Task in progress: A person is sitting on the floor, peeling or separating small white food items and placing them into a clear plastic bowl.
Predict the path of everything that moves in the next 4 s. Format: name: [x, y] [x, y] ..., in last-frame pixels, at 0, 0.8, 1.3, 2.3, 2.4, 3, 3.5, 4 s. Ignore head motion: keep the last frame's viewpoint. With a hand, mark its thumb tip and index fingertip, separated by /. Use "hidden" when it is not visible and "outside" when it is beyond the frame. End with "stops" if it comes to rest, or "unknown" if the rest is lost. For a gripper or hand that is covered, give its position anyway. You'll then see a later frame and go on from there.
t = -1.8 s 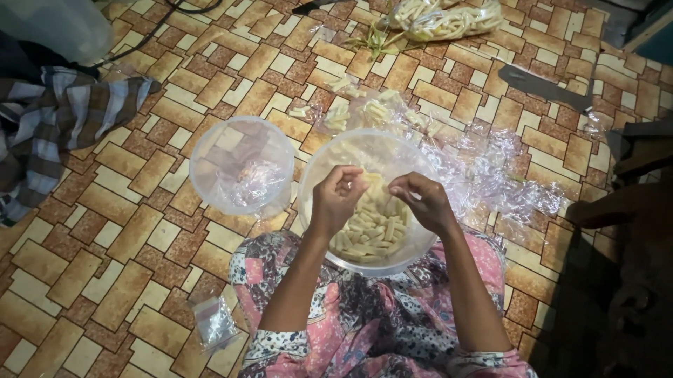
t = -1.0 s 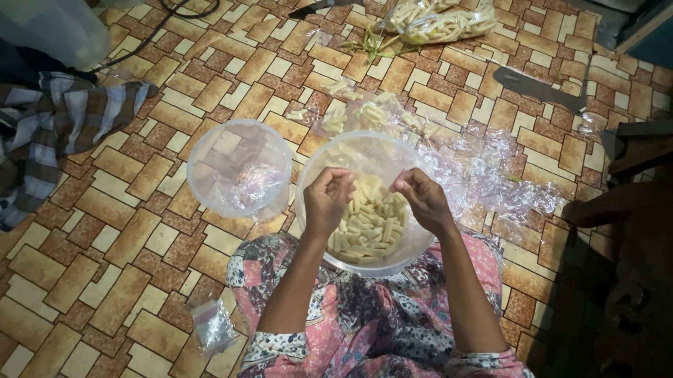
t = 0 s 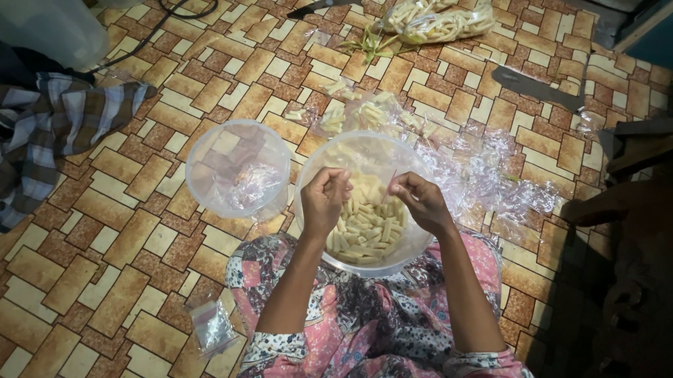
left hand: [346, 173]/[348, 175] [365, 188]/[365, 184] [366, 194]/[366, 188] [366, 195]/[366, 194] [364, 196]/[362, 197] [363, 196]/[357, 200] [355, 186]/[366, 172] [352, 177]/[340, 164]
right hand: [392, 187]/[388, 187] [373, 193]/[374, 188] [374, 201]/[373, 194] [370, 203]/[373, 198] [372, 201]/[374, 196] [380, 196]/[368, 200] [383, 196]/[369, 198] [386, 191]/[376, 192]

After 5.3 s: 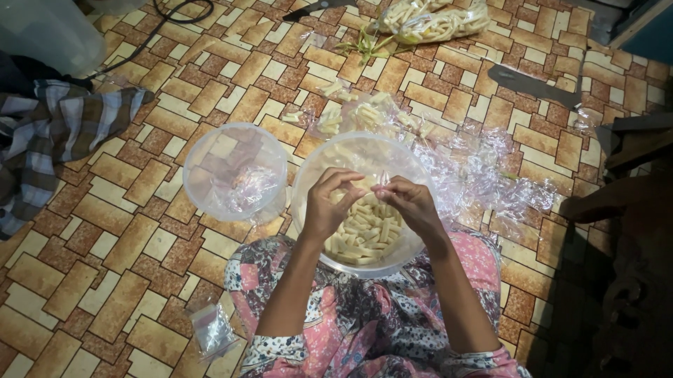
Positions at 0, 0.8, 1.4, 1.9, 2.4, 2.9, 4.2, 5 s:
small clear zip bag: [371, 184] [373, 184] [370, 183] [371, 183] [369, 182] [366, 182] [356, 177] [357, 179]
left hand: [367, 191]/[363, 176] [369, 199]/[366, 185] [365, 190]/[363, 185] [368, 195]/[365, 183] [364, 191]/[360, 186] [360, 188]/[357, 186] [348, 177]/[344, 177] [348, 179]/[345, 178]
right hand: [376, 198]/[375, 194] [384, 197]/[374, 193] [382, 197]/[373, 192] [380, 198]/[371, 196] [378, 197]/[375, 203] [379, 197]/[370, 195] [368, 218]/[358, 203] [359, 218]/[349, 197]

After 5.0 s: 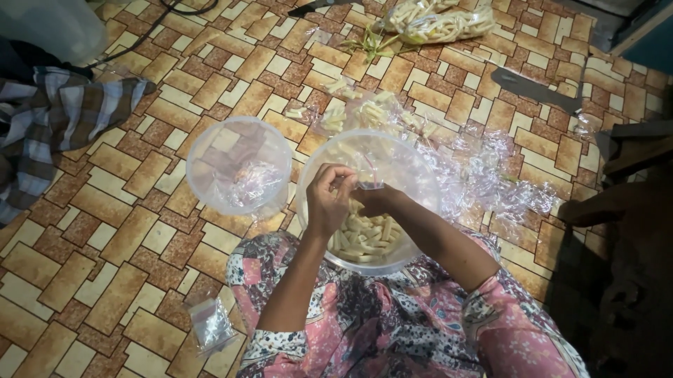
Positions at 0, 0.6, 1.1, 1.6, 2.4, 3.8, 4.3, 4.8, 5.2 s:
right hand: [360, 216]/[351, 195] [361, 225]/[348, 206] [362, 219]/[351, 207] [364, 225]/[355, 217] [352, 195]/[356, 200] [395, 171]/[393, 162] [389, 181]/[375, 171] stops

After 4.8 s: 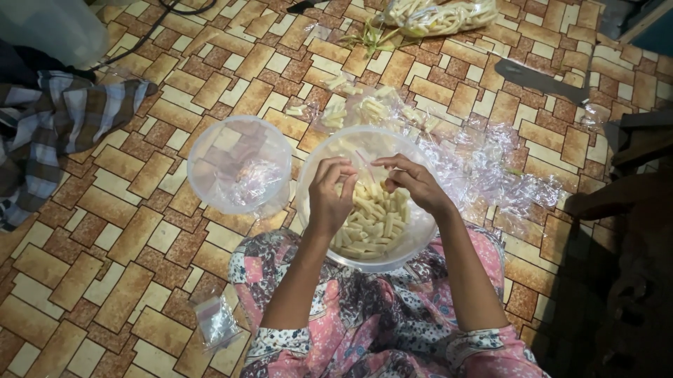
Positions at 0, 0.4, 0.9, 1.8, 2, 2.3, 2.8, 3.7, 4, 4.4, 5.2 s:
left hand: [358, 173]/[355, 174] [357, 173]/[354, 171] [361, 179]/[359, 176] [362, 179]/[360, 178] [361, 179]/[358, 178] [362, 180]/[359, 177] [361, 181]/[359, 179] [364, 182]/[362, 181] [366, 183]/[364, 181] stops
right hand: [393, 174]/[375, 163] [389, 177]/[373, 167] [387, 177]/[376, 167] [385, 178]/[373, 171] [385, 177]/[372, 172] [386, 179]/[373, 172] [394, 174]/[376, 171] [383, 181]/[375, 166] stops

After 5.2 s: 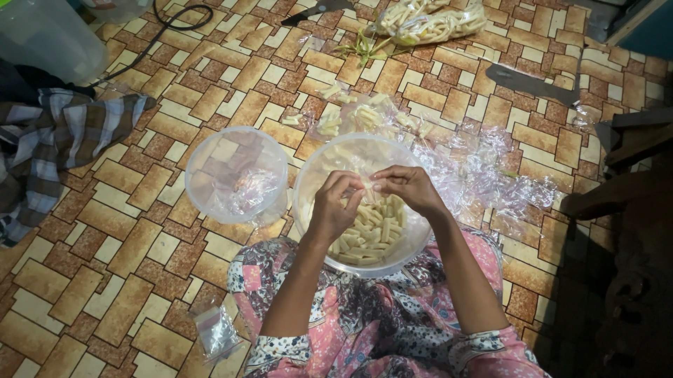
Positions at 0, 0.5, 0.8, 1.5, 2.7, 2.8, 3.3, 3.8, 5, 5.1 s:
small bunch of pale snack sticks: [368, 186] [366, 186] [361, 186] [356, 183] [356, 184] [356, 184] [352, 186] [346, 189] [338, 191] [338, 191]
left hand: [364, 190]/[361, 189] [360, 186]/[356, 182] [361, 186]/[346, 167] [359, 185]/[342, 162] [362, 187]/[354, 168] [366, 194]/[357, 172] [364, 193]/[356, 176] [363, 190]/[356, 174] [356, 186]/[352, 181] [359, 189]/[354, 179]
right hand: [378, 190]/[376, 176] [379, 192]/[379, 174] [376, 194]/[377, 178] [378, 183]/[378, 177] [381, 172]/[379, 172] [381, 172]/[379, 172] [381, 175]/[379, 176] [380, 178]/[374, 176] [374, 196]/[371, 175] [374, 196]/[370, 176]

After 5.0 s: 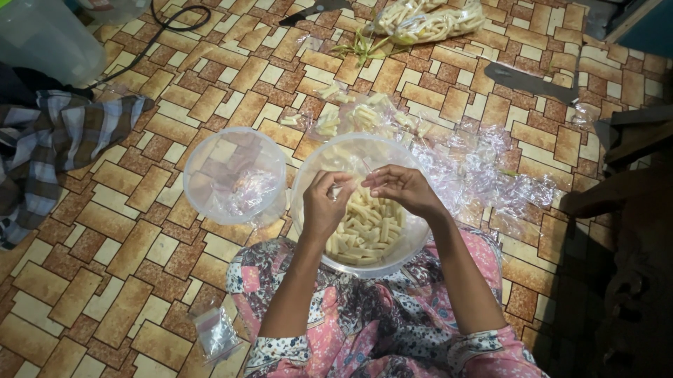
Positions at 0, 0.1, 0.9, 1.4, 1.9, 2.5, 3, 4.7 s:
right hand: [373, 196]/[370, 175] [373, 196]/[369, 176] [374, 193]/[369, 178] [379, 180]/[373, 165] [387, 170]/[379, 162] stops

